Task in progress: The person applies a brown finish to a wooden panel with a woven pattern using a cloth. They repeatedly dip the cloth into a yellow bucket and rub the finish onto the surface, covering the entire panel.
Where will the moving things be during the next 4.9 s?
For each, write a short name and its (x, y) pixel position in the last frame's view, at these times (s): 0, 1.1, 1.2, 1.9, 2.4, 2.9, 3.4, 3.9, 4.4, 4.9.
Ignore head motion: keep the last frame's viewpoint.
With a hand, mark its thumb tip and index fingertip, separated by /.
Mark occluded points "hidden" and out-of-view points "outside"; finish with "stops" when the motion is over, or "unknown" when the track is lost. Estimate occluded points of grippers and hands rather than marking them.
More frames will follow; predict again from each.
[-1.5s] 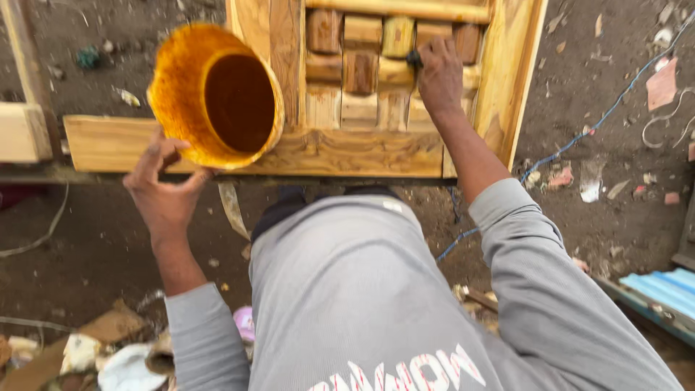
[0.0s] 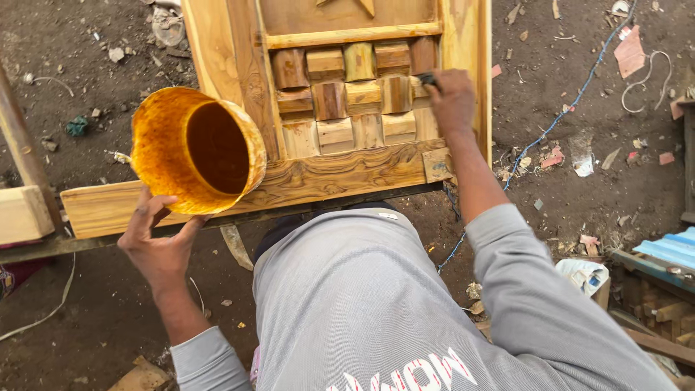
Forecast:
yellow plastic bucket: (199, 151) (202, 135) (199, 142) (202, 144) (200, 144) (194, 148) (194, 150) (195, 147) (189, 150) (172, 160)
dark wadded cloth: (427, 79) (408, 86) (422, 86) (410, 114) (382, 121) (387, 123) (385, 120) (386, 117) (337, 113) (183, 153)
left hand: (205, 211)/(170, 198) (210, 200)/(175, 191) (208, 200)/(173, 192) (219, 205)/(178, 190) (218, 207)/(173, 189) (218, 210)/(170, 192) (216, 213)/(178, 201) (220, 207)/(180, 197) (216, 208)/(176, 198) (207, 216)/(168, 204)
right hand: (429, 88)/(434, 77) (419, 75)/(410, 78) (430, 75)/(420, 76) (415, 110)/(414, 95) (386, 113)/(378, 111) (396, 128)/(389, 114) (384, 133)/(384, 117) (392, 122)/(385, 105) (350, 117)/(336, 95) (196, 156)/(173, 149)

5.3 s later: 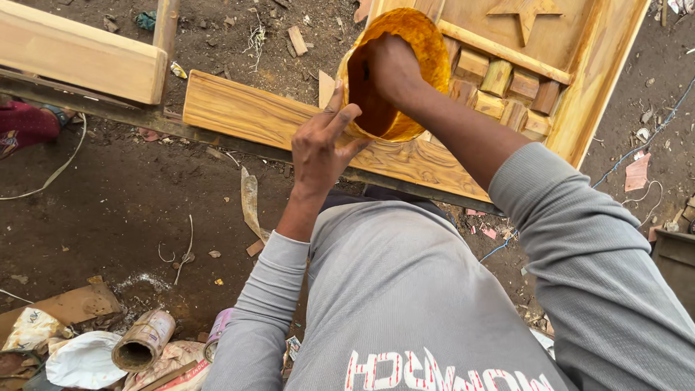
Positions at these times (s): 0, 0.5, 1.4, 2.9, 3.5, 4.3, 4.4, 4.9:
dark wadded cloth: (367, 71) (376, 65) (367, 68) (407, 129) (429, 118) (430, 137) (418, 146) (420, 142)
right hand: (366, 69)/(356, 71) (382, 74)/(371, 55) (368, 75)/(368, 64) (414, 127)/(410, 125) (428, 129)/(428, 126) (434, 134)/(431, 135) (423, 136)/(417, 143) (421, 146)/(416, 143)

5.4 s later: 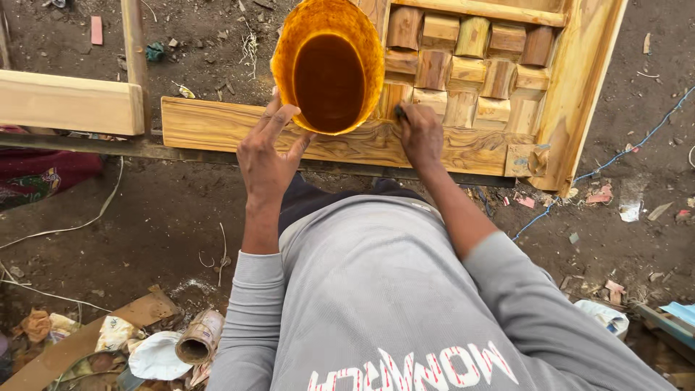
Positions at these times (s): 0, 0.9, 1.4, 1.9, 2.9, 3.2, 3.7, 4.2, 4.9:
yellow plastic bucket: (328, 65) (328, 74) (326, 69) (325, 71) (329, 69) (328, 69) (321, 66) (310, 69) (304, 67)
dark wadded cloth: (400, 112) (385, 113) (386, 114) (387, 114) (387, 114) (404, 101) (416, 72) (315, 55) (303, 57)
right hand: (398, 105)/(399, 106) (389, 118)/(383, 112) (384, 107)/(383, 104) (389, 117)/(392, 109) (400, 119)/(388, 107) (395, 106)/(399, 84) (421, 88)/(423, 51) (324, 58)/(310, 47) (308, 69)/(293, 56)

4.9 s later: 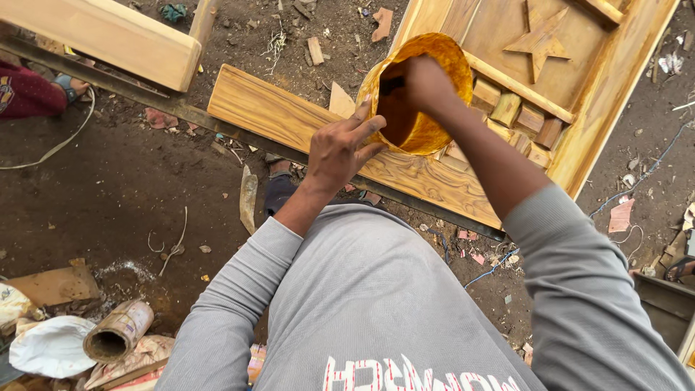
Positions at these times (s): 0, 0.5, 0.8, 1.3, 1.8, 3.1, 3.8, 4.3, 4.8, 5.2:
yellow plastic bucket: (414, 95) (425, 98) (427, 99) (427, 102) (424, 105) (431, 107) (432, 108) (428, 103) (420, 88) (399, 88)
dark wadded cloth: (392, 84) (502, 110) (477, 148) (444, 159) (461, 173) (454, 163) (448, 158) (467, 147) (464, 148) (444, 153)
left hand: (384, 150)/(380, 123) (386, 151)/(383, 125) (387, 148)/(387, 121) (391, 151)/(387, 126) (389, 150)/(385, 126) (395, 152)/(392, 127) (397, 148)/(393, 123) (394, 146)/(390, 121) (375, 140)/(380, 109) (367, 138)/(364, 104)
right hand: (391, 95)/(383, 79) (512, 123)/(510, 98) (476, 152)/(473, 140) (453, 169)/(446, 159) (463, 173)/(453, 172) (466, 169)/(452, 157) (442, 158)/(439, 156) (466, 147)/(467, 142) (469, 156)/(464, 150) (441, 160)/(442, 147)

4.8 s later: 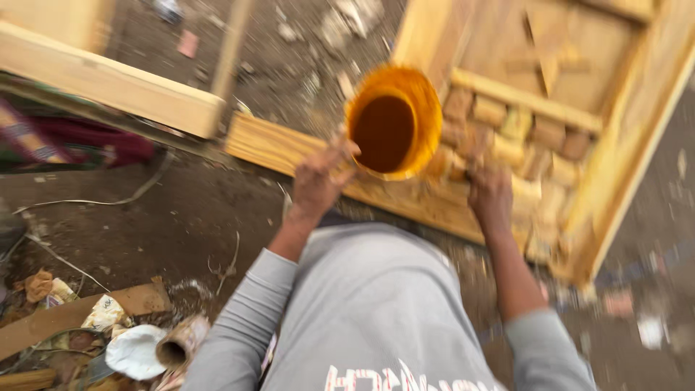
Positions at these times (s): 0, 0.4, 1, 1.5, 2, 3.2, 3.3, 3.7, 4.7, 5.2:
yellow plastic bucket: (393, 122) (375, 124) (383, 125) (417, 151) (360, 120) (371, 109) (364, 108) (358, 108) (357, 107) (366, 109)
dark wadded cloth: (470, 174) (448, 180) hidden hidden (452, 180) (467, 172) (462, 163) (381, 109) (362, 110) (391, 99)
left hand: (358, 173)/(356, 145) (352, 172)/(343, 142) (378, 172)/(351, 135) (411, 194)/(390, 150) (362, 170)/(336, 126) (359, 165)/(336, 121) (357, 165)/(331, 121) (358, 168)/(328, 122) (354, 165)/(330, 124) (354, 163)/(336, 122)
right hand: (477, 181)/(471, 176) (446, 187)/(445, 174) (444, 188)/(440, 182) (429, 183)/(432, 174) (439, 174)/(453, 169) (477, 170)/(472, 166) (473, 164)/(465, 157) (379, 118)/(381, 94) (364, 116)/(356, 106) (382, 103)/(390, 89)

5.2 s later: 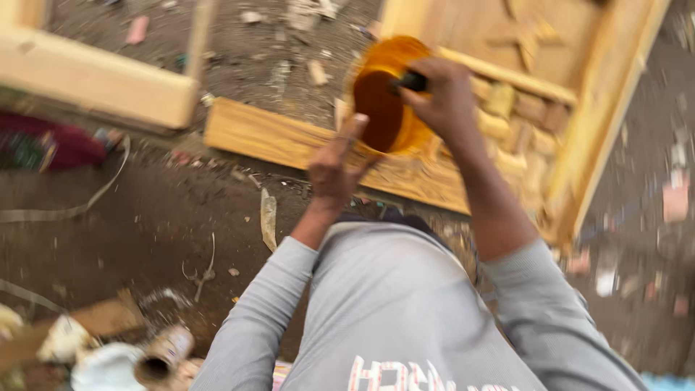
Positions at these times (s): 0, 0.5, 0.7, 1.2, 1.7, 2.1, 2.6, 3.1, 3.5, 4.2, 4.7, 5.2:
yellow plastic bucket: (391, 96) (400, 91) (402, 86) (400, 96) (396, 97) (404, 93) (399, 96) (400, 97) (400, 92) (401, 90) (398, 82) (397, 89)
dark wadded cloth: (412, 80) (537, 157) (487, 157) (475, 162) (491, 151) (502, 142) (474, 155) (475, 164) (489, 166) (527, 157) (513, 155) (492, 176)
left hand: (383, 156)/(360, 114) (396, 154)/(364, 113) (399, 151)/(366, 110) (400, 155)/(365, 112) (399, 158)/(361, 116) (401, 160)/(366, 115) (400, 160)/(365, 118) (400, 157)/(365, 117) (399, 155)/(363, 116) (400, 153)/(363, 111) stops
right hand: (402, 86)/(409, 69) (526, 154)/(540, 143) (488, 158)/(492, 147) (476, 160)/(471, 157) (488, 150)/(489, 151) (502, 147)/(503, 146) (472, 161)/(473, 158) (473, 156)/(473, 152) (485, 162)/(494, 158) (520, 155)/(525, 148) (508, 156)/(509, 151) (494, 178)/(492, 171)

